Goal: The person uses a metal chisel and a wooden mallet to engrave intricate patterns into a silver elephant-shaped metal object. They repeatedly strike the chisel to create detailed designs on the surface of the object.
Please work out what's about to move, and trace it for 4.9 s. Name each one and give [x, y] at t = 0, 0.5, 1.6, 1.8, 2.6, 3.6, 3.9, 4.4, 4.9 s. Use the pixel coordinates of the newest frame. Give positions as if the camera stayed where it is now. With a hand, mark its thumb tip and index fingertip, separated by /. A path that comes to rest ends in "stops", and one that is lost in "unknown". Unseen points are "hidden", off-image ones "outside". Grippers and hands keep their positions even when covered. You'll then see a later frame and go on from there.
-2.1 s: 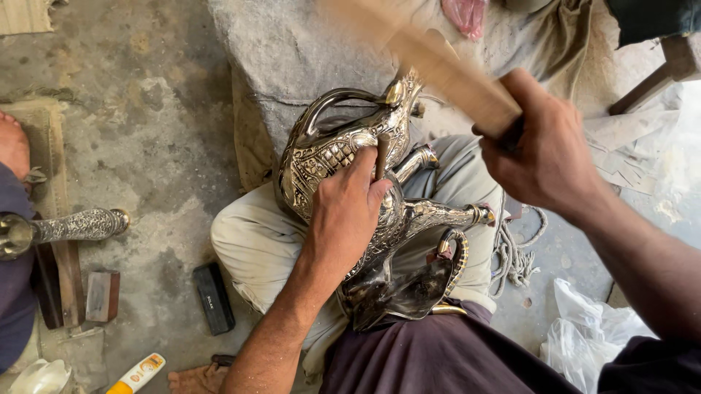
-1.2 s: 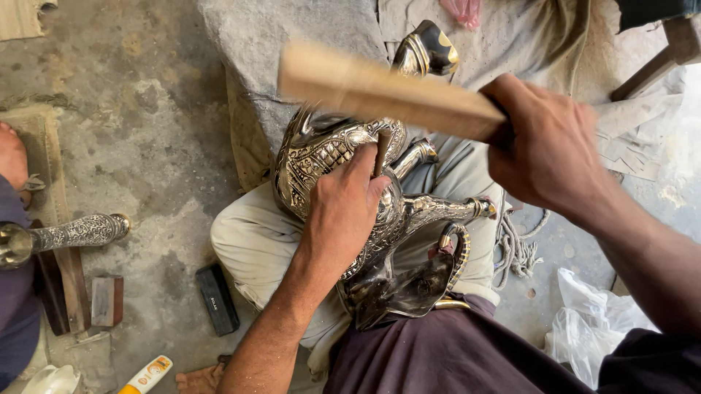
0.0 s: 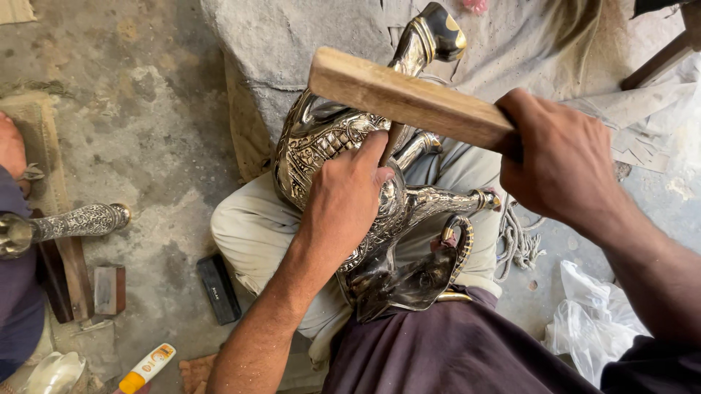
wooden mallet stick: [427, 104] [458, 58] [406, 116] [408, 78] [389, 94] [398, 78] [450, 40] [402, 113] [416, 103]
metal chisel: [391, 144] [368, 158] [360, 164] [366, 169] [366, 166] [372, 165] [373, 165] [376, 169] [381, 171]
left hand: [392, 172]/[383, 141] [385, 178]/[369, 162] [384, 178]/[367, 171] [388, 182]/[369, 180] [387, 183]/[369, 175] [390, 185]/[375, 174] [390, 185]/[375, 172] [391, 188]/[377, 173] [393, 191]/[381, 172]
right hand: [511, 145]/[504, 128] [473, 153]/[505, 123] [489, 139]/[507, 105] [480, 139]/[490, 88] [496, 107]/[487, 82] [481, 131]/[479, 107] [493, 130]/[485, 106] [495, 135]/[491, 121] [501, 145]/[502, 129]

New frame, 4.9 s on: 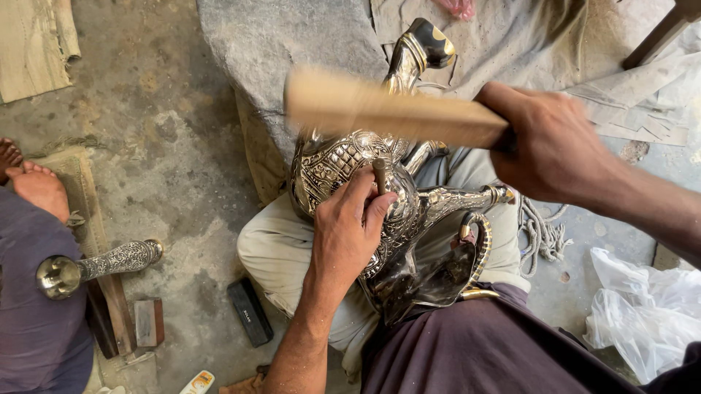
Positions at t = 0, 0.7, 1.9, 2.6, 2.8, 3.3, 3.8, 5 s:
wooden mallet stick: [407, 112] [516, 123] [573, 150] [466, 173] [459, 175] [482, 160] [512, 138] [542, 127]
metal chisel: [380, 177] [299, 289] [322, 250] [394, 225] [395, 224] [396, 215] [399, 211] [401, 211]
engraved silver elephant statue: [389, 200] [378, 205] [377, 216] [421, 225] stops
left hand: [393, 195]/[380, 178] [321, 282]/[306, 278] [347, 252]/[320, 230] [413, 228]/[404, 212] [413, 228]/[405, 214] [411, 221]/[404, 206] [409, 220]/[405, 200] [410, 218]/[410, 198]
right hand: [494, 140]/[492, 124] [500, 187]/[513, 183] [537, 225]/[559, 219] [513, 218]/[529, 182] [511, 214]/[523, 180] [508, 214]/[514, 188] [500, 210]/[504, 180] [497, 210]/[510, 199]

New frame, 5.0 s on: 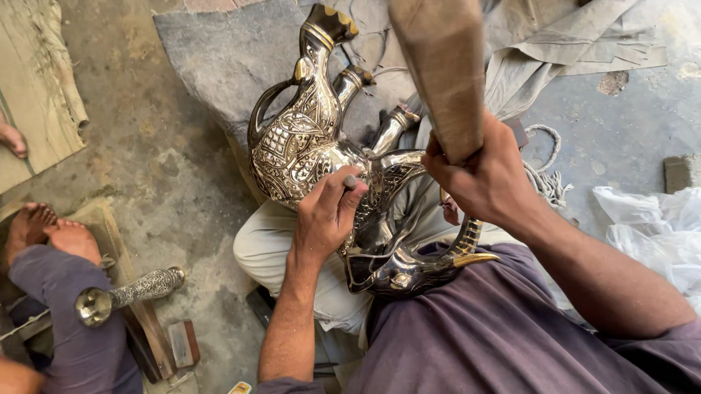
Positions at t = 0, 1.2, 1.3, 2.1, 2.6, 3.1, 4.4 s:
wooden mallet stick: [447, 71] [519, 207] [512, 203] [304, 85] [284, 161] [277, 163] [277, 185]
metal chisel: [350, 184] [291, 272] [304, 271] [293, 214] [301, 206] [300, 202] [313, 206]
engraved silver elephant statue: [345, 177] [343, 211] [346, 206] [342, 201] stops
left hand: [362, 189]/[355, 170] [297, 279]/[296, 259] [301, 277]/[298, 258] [309, 205]/[304, 205] [314, 202]/[311, 198] [314, 198]/[310, 194] [323, 198]/[321, 194]
right hand: [432, 161]/[441, 147] [533, 289]/[512, 273] [540, 277]/[521, 259] [373, 136]/[349, 76] [306, 124]/[283, 118] [316, 113]/[290, 96] [351, 129]/[317, 105]

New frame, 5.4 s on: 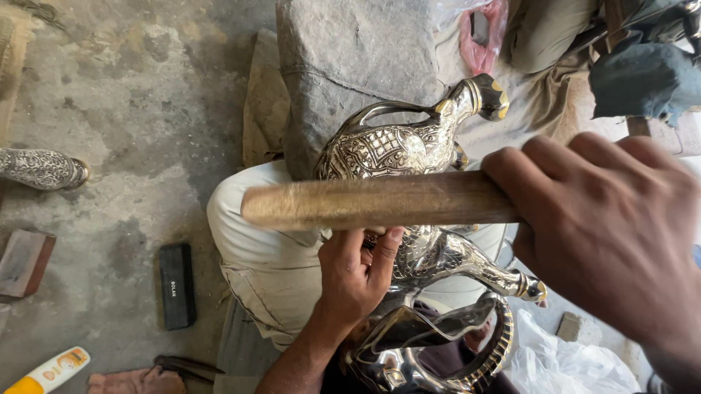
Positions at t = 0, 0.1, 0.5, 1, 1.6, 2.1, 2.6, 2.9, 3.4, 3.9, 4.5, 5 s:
wooden mallet stick: [411, 199] [364, 211] [399, 208] [290, 221] [364, 213] [428, 218] [471, 147] [403, 197] [430, 197] [410, 193] [429, 229] [430, 231]
metal chisel: [376, 230] hidden hidden hidden hidden [379, 245] [397, 227] [395, 230] [392, 234] hidden hidden hidden
left hand: [395, 229]/[389, 222] [393, 232]/[390, 222] [395, 235]/[390, 232] [393, 245]/[390, 235] [396, 240]/[394, 231] [397, 244]/[392, 231] [412, 240]/[405, 224] [412, 243]/[405, 232] [410, 250]/[406, 240] [406, 251]/[406, 230] [403, 256]/[402, 239] [404, 261]/[406, 243]
right hand: [512, 196]/[493, 158] [509, 198]/[495, 155] [504, 196]/[490, 168] [500, 210]/[490, 172] [537, 211]/[522, 178] [533, 232]/[524, 196] [522, 252]/[548, 208] [525, 238]/[524, 204] [524, 223]/[527, 201] [522, 241]/[527, 221] [516, 268]/[533, 235] [521, 247]/[532, 239]

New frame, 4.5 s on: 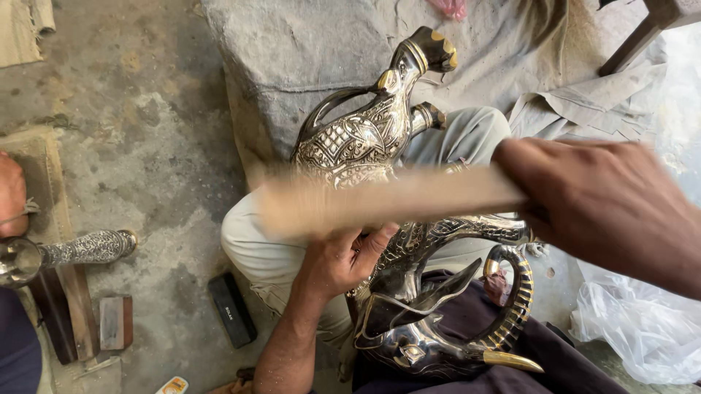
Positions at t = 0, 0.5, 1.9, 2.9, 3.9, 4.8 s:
wooden mallet stick: [411, 197] [411, 200] [460, 117] [516, 165] [577, 92] [544, 136]
left hand: [388, 232]/[382, 217] [391, 236]/[387, 220] [393, 236]/[385, 221] [397, 239]/[390, 222] [395, 240]/[392, 222] [398, 244]/[396, 220]
right hand: [510, 209]/[516, 170] [507, 187]/[515, 174] [514, 202]/[528, 151] [521, 159]/[516, 137] [512, 159]/[516, 133] [514, 171]/[500, 129]

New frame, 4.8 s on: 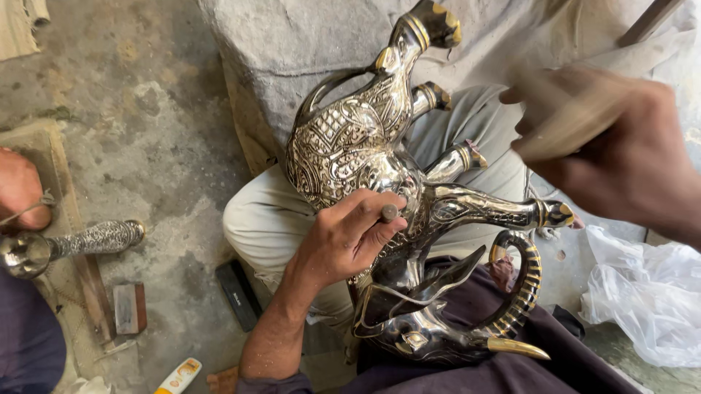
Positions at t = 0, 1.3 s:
metal chisel: [389, 213] [272, 206]
left hand: [401, 229]/[400, 205] [298, 205]/[300, 197]
right hand: [528, 150]/[514, 103] [596, 152]/[598, 113]

